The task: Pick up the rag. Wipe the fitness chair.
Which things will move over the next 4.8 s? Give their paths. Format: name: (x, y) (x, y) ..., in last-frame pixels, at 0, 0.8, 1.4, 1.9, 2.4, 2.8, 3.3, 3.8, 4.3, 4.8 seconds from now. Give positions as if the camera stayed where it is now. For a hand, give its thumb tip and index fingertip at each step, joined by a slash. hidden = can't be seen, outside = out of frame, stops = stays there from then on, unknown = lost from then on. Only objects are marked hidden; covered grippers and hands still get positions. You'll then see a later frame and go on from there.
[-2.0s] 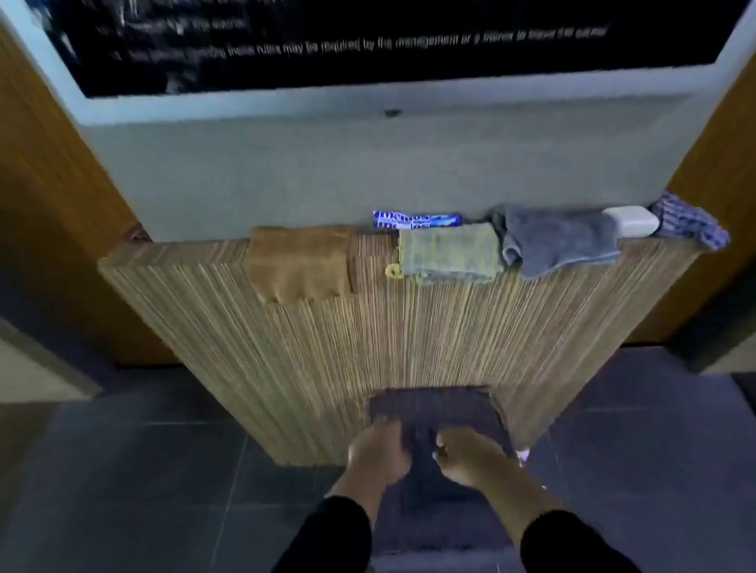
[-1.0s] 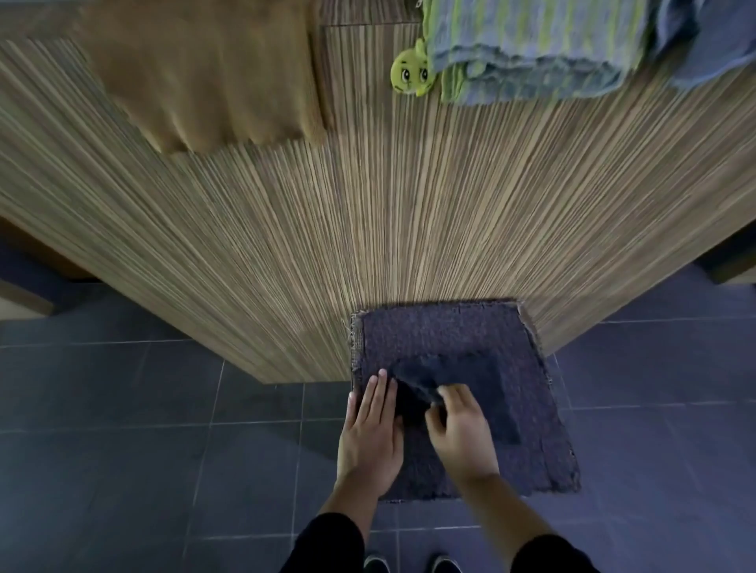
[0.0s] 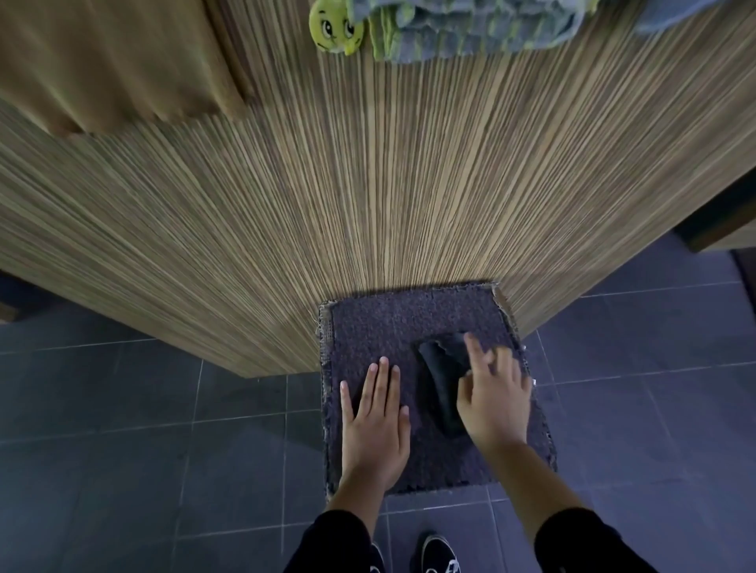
dark blue-gray rag: (446, 378) (437, 369) (603, 558) hidden hidden hidden hidden hidden hidden hidden
left hand: (401, 402)/(389, 371) (404, 409)/(392, 373) (471, 455)/(460, 406) outside outside unknown
right hand: (466, 379)/(467, 343) (441, 391)/(443, 355) (530, 467)/(530, 424) outside unknown

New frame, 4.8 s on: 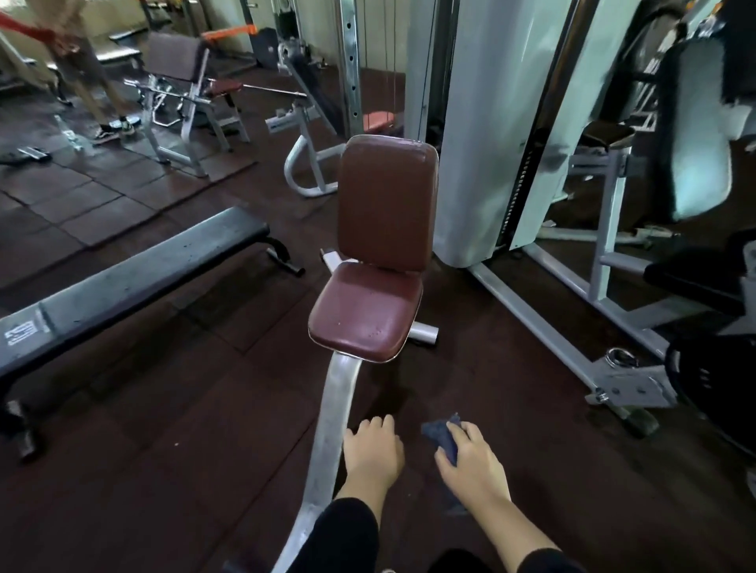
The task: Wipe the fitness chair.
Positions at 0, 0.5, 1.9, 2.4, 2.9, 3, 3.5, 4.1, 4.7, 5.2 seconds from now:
dark blue-gray rag: (443, 447) (388, 333) (381, 321) (371, 320) (371, 322) (380, 319) (383, 309) (393, 287) (388, 285) (386, 290)
left hand: (398, 434)/(392, 424) (362, 324)/(359, 314) (354, 323)/(359, 312) (353, 323)/(356, 312) (353, 323)/(356, 312) (353, 323)/(356, 312) (365, 305)/(366, 297) (368, 302)/(369, 291) stops
right hand: (440, 448)/(445, 421) (386, 331)/(392, 318) (377, 323)/(379, 314) (366, 322)/(370, 312) (364, 325)/(369, 316) (375, 320)/(380, 311) (380, 313)/(380, 304) (390, 289)/(390, 280) (385, 286)/(385, 278) (381, 297)/(381, 288)

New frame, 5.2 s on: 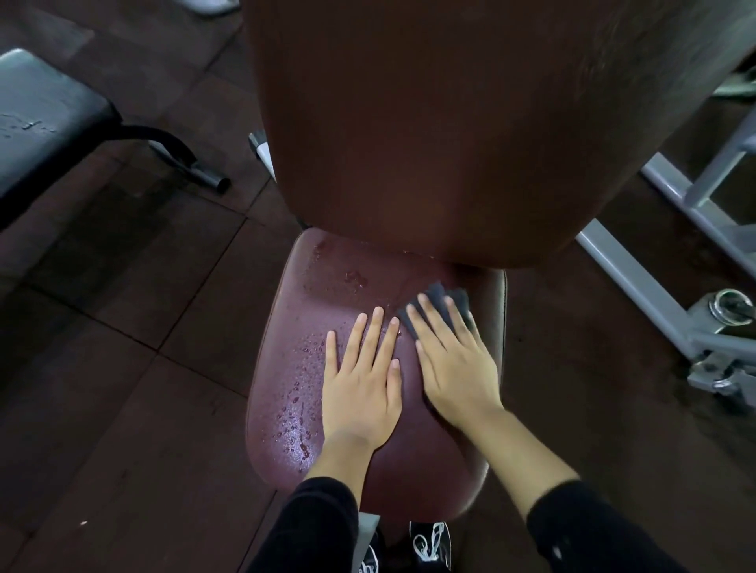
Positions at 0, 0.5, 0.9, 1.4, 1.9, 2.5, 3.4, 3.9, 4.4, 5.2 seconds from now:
dark blue-gray rag: (433, 319) (476, 311) (415, 344) (389, 281) (392, 290) (377, 288) (308, 246) (323, 262) (339, 274) (300, 281)
left hand: (391, 359)/(389, 320) (391, 359)/(388, 320) (320, 365)/(307, 331) (309, 364)/(292, 327) (308, 364)/(291, 328) (306, 365)/(291, 328) (304, 364)/(279, 332) stops
right hand: (423, 342)/(416, 307) (464, 319)/(469, 283) (404, 366)/(400, 326) (378, 286)/(377, 253) (386, 298)/(376, 266) (367, 306)/(360, 273) (301, 257)/(292, 232) (317, 265)/(307, 240) (337, 280)/(320, 253) (296, 302)/(279, 276)

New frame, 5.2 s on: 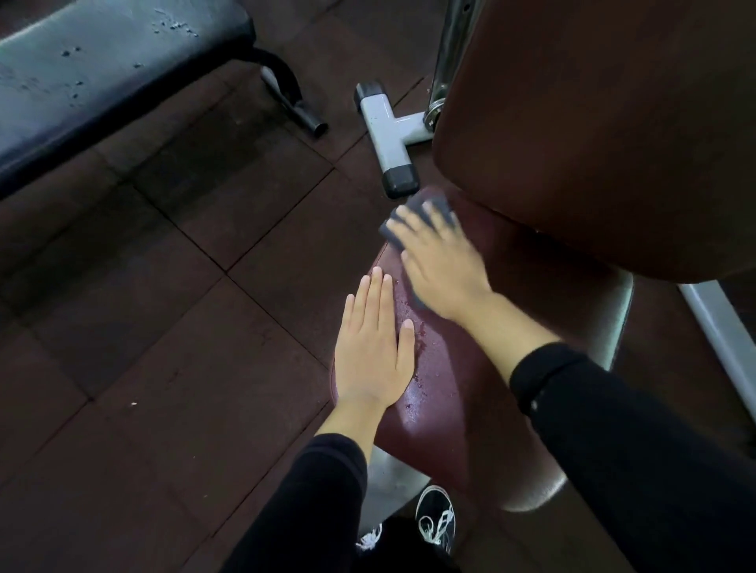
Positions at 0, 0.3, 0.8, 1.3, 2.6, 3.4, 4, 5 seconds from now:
dark blue-gray rag: (416, 234) (439, 285) (385, 279) (398, 271) (386, 370) (367, 360) (359, 362) (392, 380)
left hand: (401, 317)/(382, 280) (365, 345)/(348, 309) (355, 348)/(346, 313) (357, 349)/(348, 315) (451, 374)/(432, 334) (347, 329)/(336, 307) (341, 331)/(331, 306) (348, 347)/(347, 311)
right hand: (409, 253)/(394, 223) (432, 307)/(417, 273) (375, 301)/(365, 270) (384, 290)/(375, 260) (480, 374)/(474, 335) (479, 382)/(475, 340) (478, 381)/(474, 339) (376, 398)/(390, 343)

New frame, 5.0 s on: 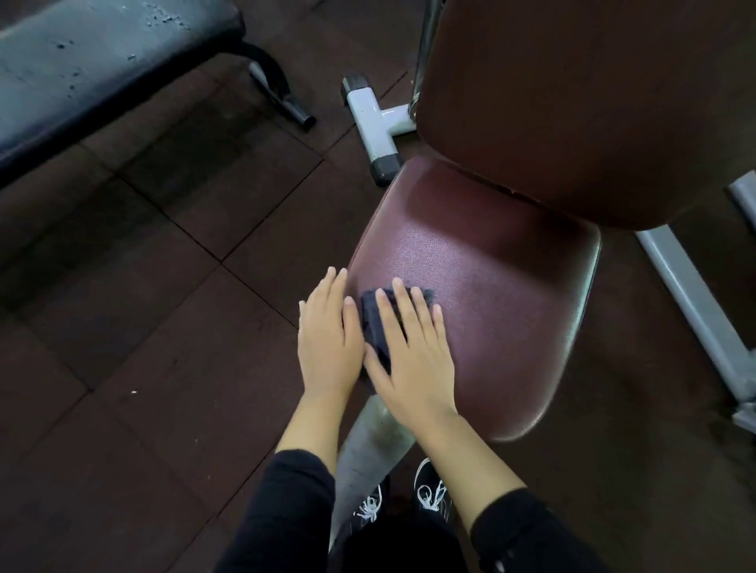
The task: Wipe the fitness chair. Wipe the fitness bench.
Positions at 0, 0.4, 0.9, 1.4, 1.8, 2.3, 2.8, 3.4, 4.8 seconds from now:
dark blue-gray rag: (387, 325) (397, 320) (410, 313) (458, 342) (469, 407) (508, 493) outside hidden outside
left hand: (346, 297)/(344, 268) (350, 305)/(350, 280) (362, 312)/(353, 281) (379, 335)/(368, 301) (428, 400)/(415, 342) (460, 520)/(423, 433) outside unknown
right hand: (373, 341)/(384, 292) (378, 331)/(394, 295) (395, 322)/(398, 288) (464, 369)/(457, 326) (473, 444)/(471, 389) (513, 539)/(509, 435) outside unknown

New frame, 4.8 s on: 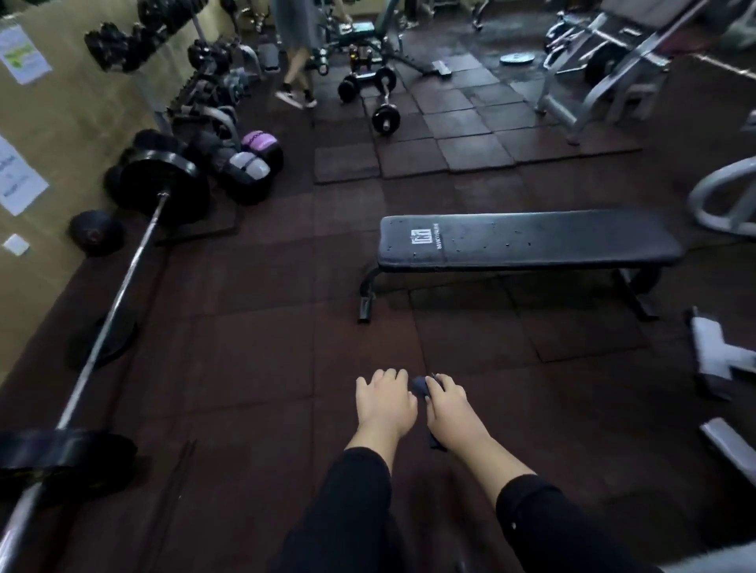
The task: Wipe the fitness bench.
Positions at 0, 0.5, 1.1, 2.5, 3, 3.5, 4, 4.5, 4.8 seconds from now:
dark blue-gray rag: (423, 395) (509, 321) (601, 252) hidden (639, 247) (637, 246) (641, 243) (645, 249) (653, 240)
left hand: (409, 388)/(404, 373) (502, 303)/(504, 296) (593, 233)/(590, 228) (619, 230)/(619, 223) (623, 236)/(627, 228) stops
right hand: (430, 397)/(428, 374) (511, 320)/(515, 320) (597, 263)/(607, 255) (644, 247)/(651, 238) (639, 243)/(644, 234) (635, 245)/(636, 239) (642, 239)/(643, 230) (646, 245)/(652, 239) (652, 233)/(655, 226)

